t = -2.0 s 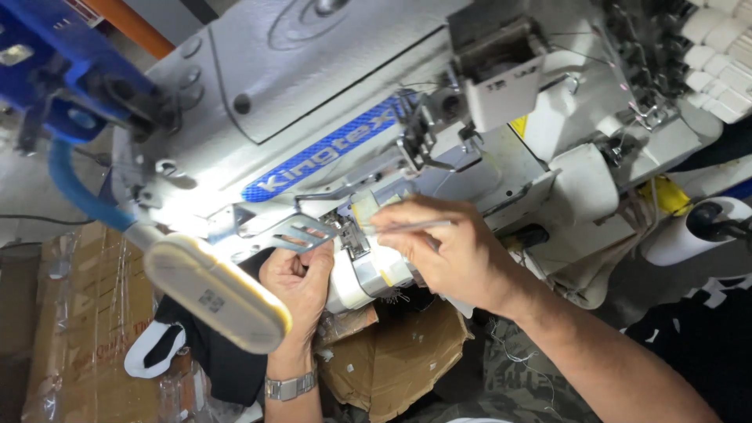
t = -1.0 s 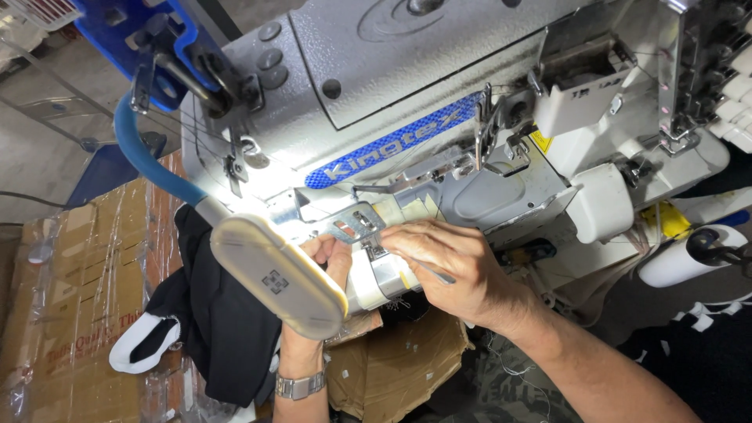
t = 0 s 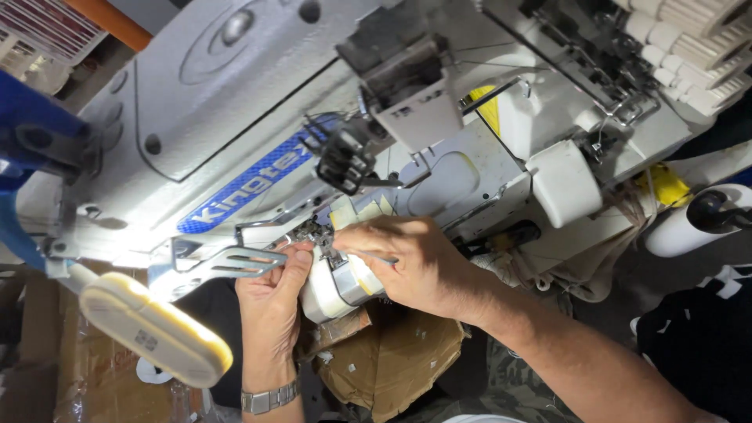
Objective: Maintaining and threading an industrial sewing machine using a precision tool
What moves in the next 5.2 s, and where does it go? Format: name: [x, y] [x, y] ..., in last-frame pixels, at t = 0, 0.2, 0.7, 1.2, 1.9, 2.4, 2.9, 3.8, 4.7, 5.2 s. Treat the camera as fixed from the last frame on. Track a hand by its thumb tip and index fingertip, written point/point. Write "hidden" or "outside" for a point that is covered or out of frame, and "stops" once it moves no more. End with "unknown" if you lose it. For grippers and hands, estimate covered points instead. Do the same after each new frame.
metal tweezers: [367, 253] [369, 245] [375, 242] [368, 250] [348, 252] [334, 254] [360, 246] [407, 233] [416, 239] [415, 237]
left hand: [304, 252]/[303, 257] [306, 251]/[303, 248] [308, 253]/[305, 250] [311, 252]/[302, 263] [281, 243]/[283, 233] [268, 251]/[269, 238] [294, 249]/[292, 239] [322, 241]/[308, 245] [318, 239]/[316, 238] [325, 240]/[309, 231]
right hand: [358, 249]/[337, 242] [355, 244]/[342, 234] [368, 244]/[347, 229] [355, 248]/[340, 244] [332, 256]/[331, 240] [313, 252]/[316, 247] [327, 256]/[331, 240] [374, 242]/[378, 232] [386, 247]/[385, 235] [385, 244]/[387, 233]

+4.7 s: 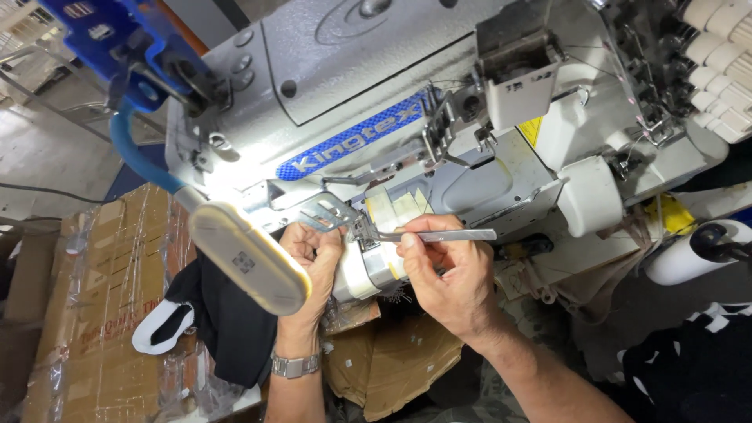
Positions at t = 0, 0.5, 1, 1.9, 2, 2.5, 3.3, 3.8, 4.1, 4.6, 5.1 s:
metal tweezers: [439, 236] [439, 234] [434, 275] [399, 288] [398, 288] [396, 282] [394, 282] [417, 262] [436, 233] [439, 224] [397, 248]
left hand: [337, 230]/[334, 228] [345, 230]/[330, 220] [345, 226]/[333, 219] [347, 234]/[336, 224] [347, 235]/[334, 224] [345, 232]/[336, 224] [341, 228]/[330, 221] [330, 241]/[329, 233] [327, 247]/[327, 241] [296, 256]/[302, 254] [266, 234]/[275, 233]
right hand: [410, 241]/[409, 230] [408, 238]/[411, 229] [402, 258]/[393, 253] [368, 264]/[363, 258] [368, 265]/[364, 261] [367, 259]/[360, 253] [362, 265]/[353, 263] [387, 257]/[379, 249] [413, 236]/[411, 229] [410, 230]/[411, 223] [377, 231]/[361, 227]

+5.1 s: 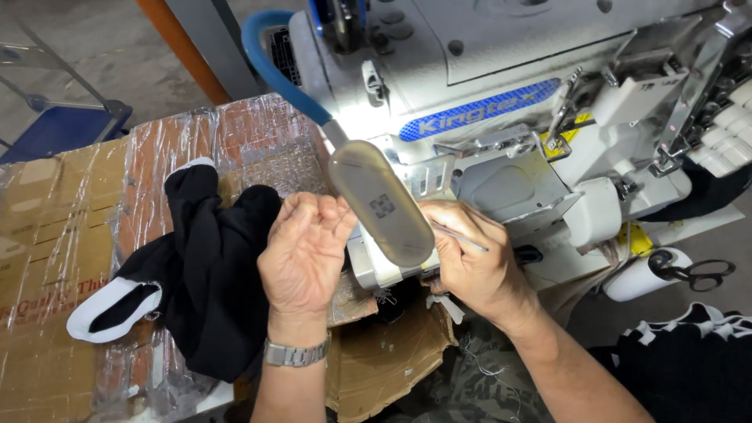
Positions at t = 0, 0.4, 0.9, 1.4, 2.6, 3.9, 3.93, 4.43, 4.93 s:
metal tweezers: [456, 235] [453, 230] [442, 216] [485, 204] hidden hidden hidden hidden hidden
left hand: [302, 210]/[310, 210] [304, 201]/[310, 197] [336, 226]/[340, 231] [366, 239]/[345, 266] [353, 246]/[359, 253] [358, 253]/[340, 272] [357, 254]/[339, 274] [357, 268]/[346, 296] [383, 345]/[397, 337]
right hand: [435, 217]/[420, 211] [428, 211]/[411, 209] [425, 202]/[417, 202] [479, 210]/[470, 197] [424, 195]/[428, 198] [436, 193]/[447, 202] [438, 192]/[448, 201] [467, 184]/[464, 195] [510, 230]/[482, 219]

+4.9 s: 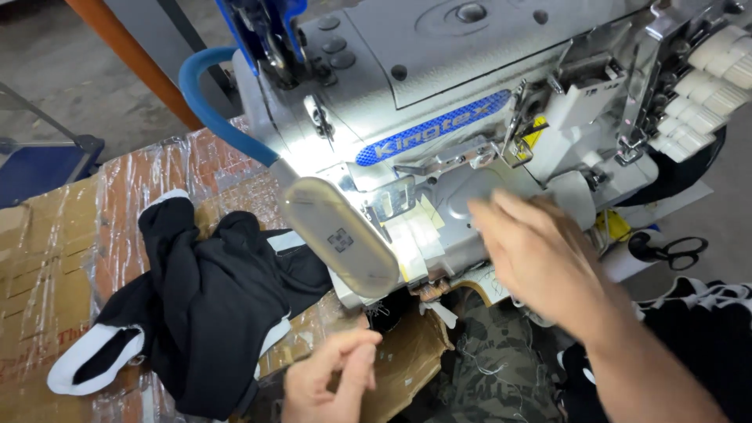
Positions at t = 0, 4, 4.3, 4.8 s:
black-handled scissors: [665, 253] [477, 291] [532, 357] [502, 353]
left hand: [369, 349]/[383, 339] [422, 360]/[425, 360] [438, 323]/[437, 319] [352, 288]/[336, 316]
right hand: [483, 224]/[455, 215] [416, 320]/[418, 333] [486, 366]/[491, 382] [552, 368]/[506, 364]

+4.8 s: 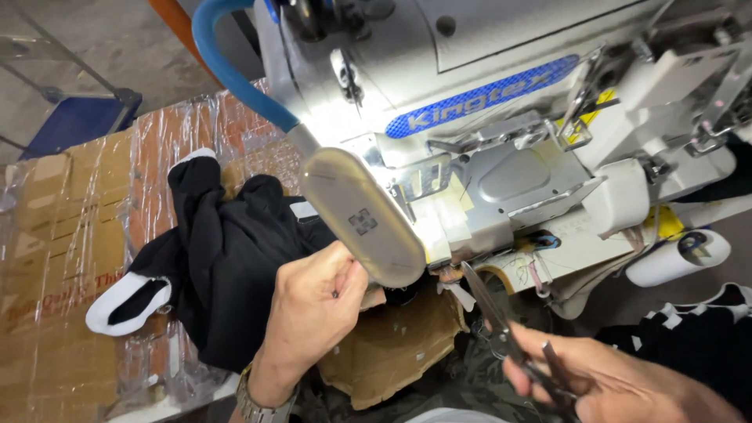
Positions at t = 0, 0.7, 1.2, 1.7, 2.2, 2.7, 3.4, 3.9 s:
metal tweezers: hidden hidden hidden hidden hidden [521, 150] [620, 335] [558, 343]
black-handled scissors: [517, 352] [438, 364] [428, 363] [450, 344] [527, 181] [536, 162] stops
left hand: [355, 261]/[336, 290] [374, 273]/[369, 300] [382, 271]/[372, 300] [385, 276]/[384, 296] [373, 309]/[382, 317] [351, 277]/[361, 278] [351, 256]/[369, 270] [395, 261]/[407, 259]
right hand: [572, 369]/[518, 357] [459, 419]/[398, 322] [398, 416]/[407, 304] [412, 404]/[437, 289] [507, 201]/[529, 145] [522, 161]/[506, 164] [554, 341]/[529, 317] [479, 325]/[506, 314]

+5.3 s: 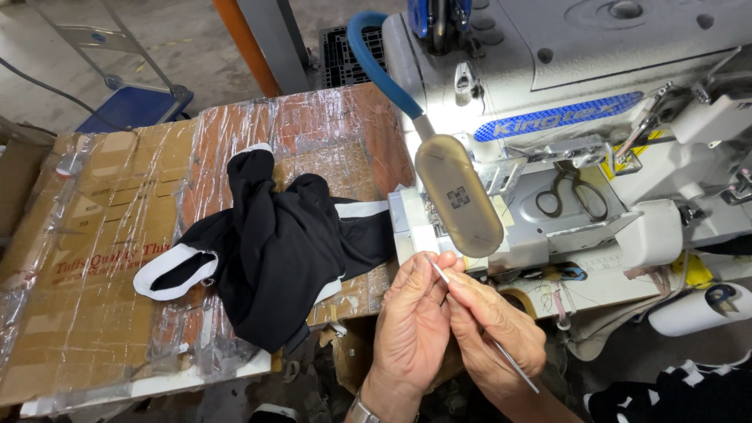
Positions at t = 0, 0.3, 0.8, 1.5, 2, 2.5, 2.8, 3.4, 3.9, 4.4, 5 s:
metal tweezers: [488, 333] [494, 319] [516, 303] [507, 241] [510, 242] [505, 240] [507, 240] [507, 244] stops
left hand: [423, 265]/[433, 259] [369, 272]/[370, 252] [420, 218]/[394, 176] [434, 226]/[429, 222] [434, 224]/[433, 210] [423, 226]/[424, 215] [421, 227]/[418, 213] [420, 229]/[419, 216] [423, 230]/[420, 219] [423, 231]/[421, 220] [442, 228]/[440, 213]
right hand: [452, 299]/[453, 285] [457, 287]/[456, 273] [473, 268]/[472, 259] [469, 226]/[463, 220] stops

